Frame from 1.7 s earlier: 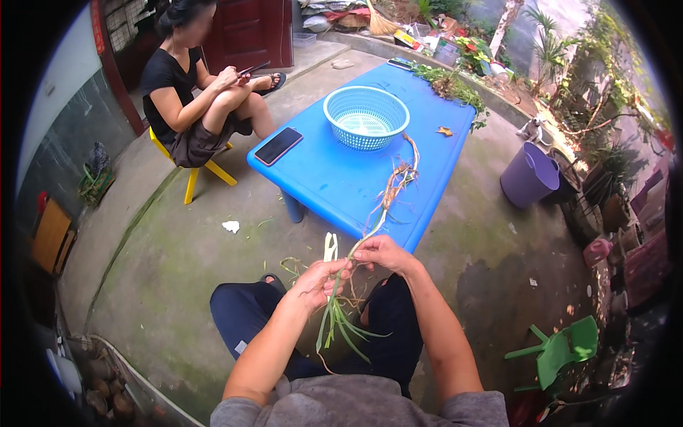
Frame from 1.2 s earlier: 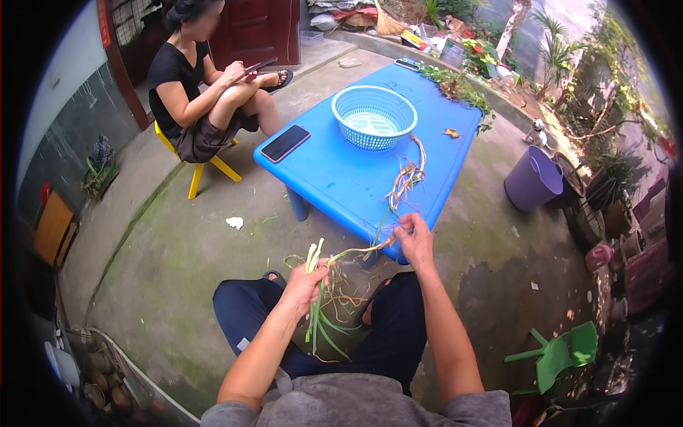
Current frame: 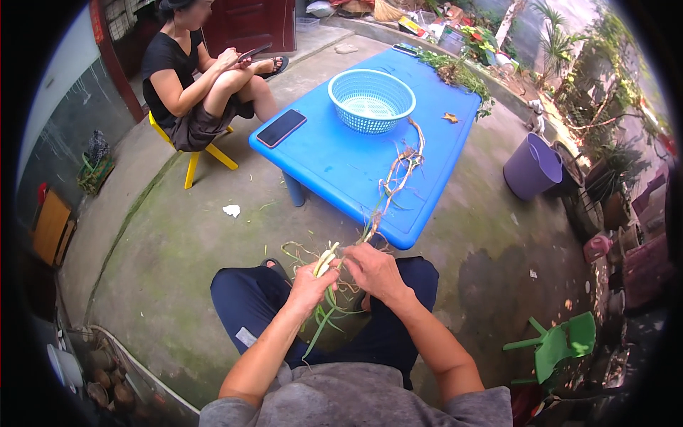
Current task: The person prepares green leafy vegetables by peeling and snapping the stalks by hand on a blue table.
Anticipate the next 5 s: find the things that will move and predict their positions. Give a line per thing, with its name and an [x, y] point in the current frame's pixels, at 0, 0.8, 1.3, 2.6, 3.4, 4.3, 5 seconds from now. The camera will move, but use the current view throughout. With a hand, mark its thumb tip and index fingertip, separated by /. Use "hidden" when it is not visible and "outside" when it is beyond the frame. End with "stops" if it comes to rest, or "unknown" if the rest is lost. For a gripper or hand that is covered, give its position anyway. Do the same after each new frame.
bunch of peeled green onions: [322, 282] [312, 294] [317, 292] [314, 292] [296, 284] [299, 281] [281, 266]
left hand: [337, 271]/[339, 265] [324, 282]/[333, 275] [332, 281]/[337, 276] [329, 273]/[330, 280] [320, 287]/[329, 277] [311, 273]/[315, 266] [286, 236]/[289, 241]
right hand: [353, 260]/[352, 254] [404, 226]/[403, 223] [348, 259]/[349, 262] [376, 238]/[375, 241] [352, 257]/[353, 254] [356, 255]/[356, 254] [322, 283]/[323, 273]

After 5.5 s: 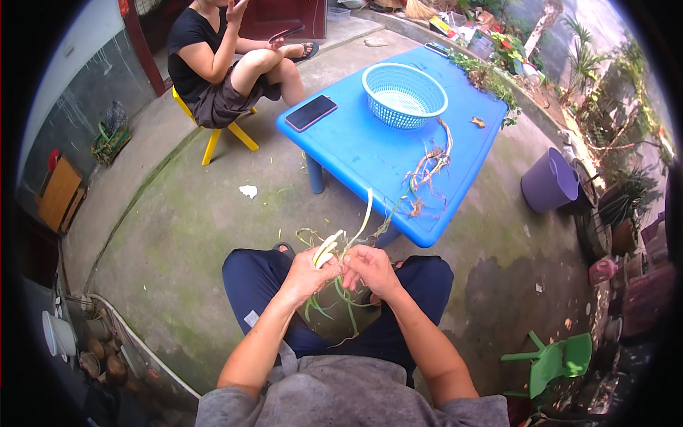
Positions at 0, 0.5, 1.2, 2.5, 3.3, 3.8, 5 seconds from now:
bunch of peeled green onions: [318, 271] [313, 282] [323, 264] [333, 241] [291, 245] [330, 250] [315, 276]
green onion with brown roots: [414, 177] [414, 177] [414, 177] [352, 210] [308, 211] [348, 222] [347, 255]
green onion with dry brown skin: [444, 156] [444, 156] [444, 156] [416, 181] [440, 174] [410, 204] [410, 204]
left hand: [342, 265]/[336, 263] [333, 279]/[334, 280] [342, 255]/[343, 255] [353, 230]/[353, 224] [309, 233]/[311, 232] [352, 240]/[350, 239] [336, 268]/[339, 262]
right hand: [347, 259]/[345, 263] [391, 229]/[386, 230] [351, 252]/[350, 257] [398, 196]/[397, 194] [420, 198]/[419, 184] [370, 251]/[375, 246] [350, 271]/[351, 269]

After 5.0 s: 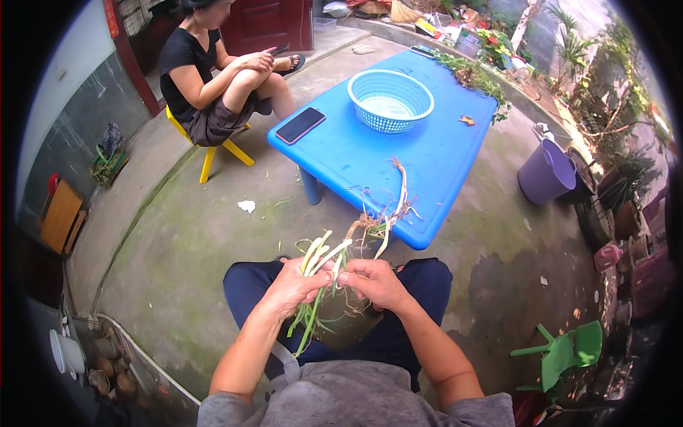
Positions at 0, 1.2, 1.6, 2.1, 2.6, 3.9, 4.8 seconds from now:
bunch of peeled green onions: [309, 284] [305, 298] [299, 299] [317, 295] [291, 302] [288, 281] [315, 289]
green onion with brown roots: [339, 262] [341, 285] [332, 278] [333, 272] [316, 273] [324, 263] [333, 267]
left hand: [330, 275]/[332, 269] [328, 296]/[335, 289] [318, 297]/[326, 285] [337, 283]/[337, 288] [312, 292]/[315, 298] [316, 274]/[317, 271] [330, 270]/[334, 276]
right hand: [344, 278]/[345, 275] [373, 266]/[375, 265] [360, 271]/[358, 274] [344, 271]/[349, 276] [419, 238]/[419, 227] [365, 262]/[361, 275] [346, 260]/[344, 264]

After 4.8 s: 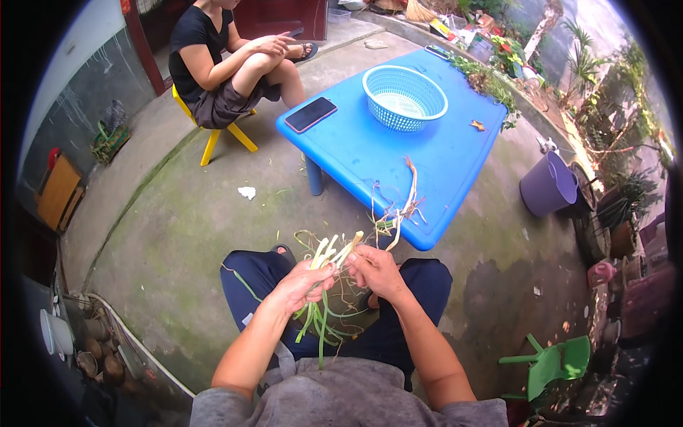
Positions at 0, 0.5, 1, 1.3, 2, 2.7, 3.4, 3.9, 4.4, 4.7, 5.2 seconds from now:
bunch of peeled green onions: [317, 284] [298, 283] [315, 283] [304, 287] [326, 280] [305, 253] [283, 232] [288, 228] [267, 234] [246, 229] [327, 244]
green onion with brown roots: [337, 263] [317, 260] [338, 267] [329, 273] [343, 263] [313, 236] [285, 232] [290, 228] hidden hidden hidden
left hand: [334, 265]/[337, 271] [311, 266]/[317, 275] [331, 270]/[333, 279] [324, 276]/[325, 287] [342, 269]/[343, 276] [316, 231]/[318, 238] [267, 202]/[275, 208] [253, 199]/[266, 203] [224, 199]/[238, 195] [226, 195]/[231, 204] [352, 237]/[351, 237]
right hand: [351, 256]/[348, 260] [394, 247]/[393, 235] [384, 235]/[379, 238] [415, 229]/[410, 226] [361, 254]/[358, 243] [387, 233]/[379, 233] [364, 266]/[359, 275] [312, 286]/[306, 267] [355, 271]/[346, 274] [397, 226]/[393, 218] [400, 203]/[404, 203]

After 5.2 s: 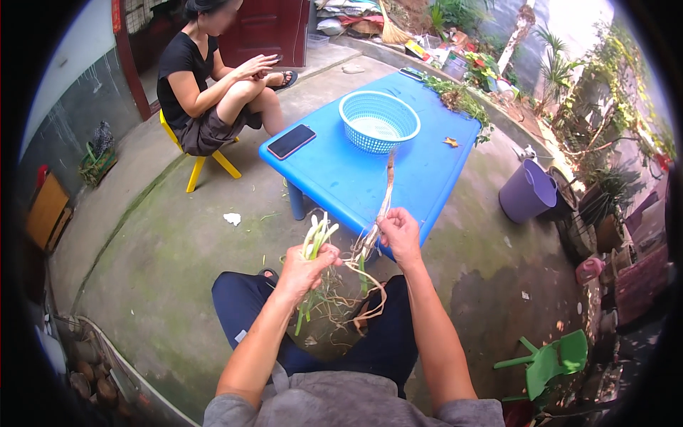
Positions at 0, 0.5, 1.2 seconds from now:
bunch of peeled green onions: [312, 262] [260, 265] [237, 255]
green onion with dry brown skin: [379, 221] [326, 245] [265, 220]
left hand: [335, 254]/[334, 254] [276, 264]/[277, 262] [255, 247]/[257, 248]
right hand: [378, 220]/[383, 221] [395, 218]/[397, 218] [307, 258]/[304, 242]

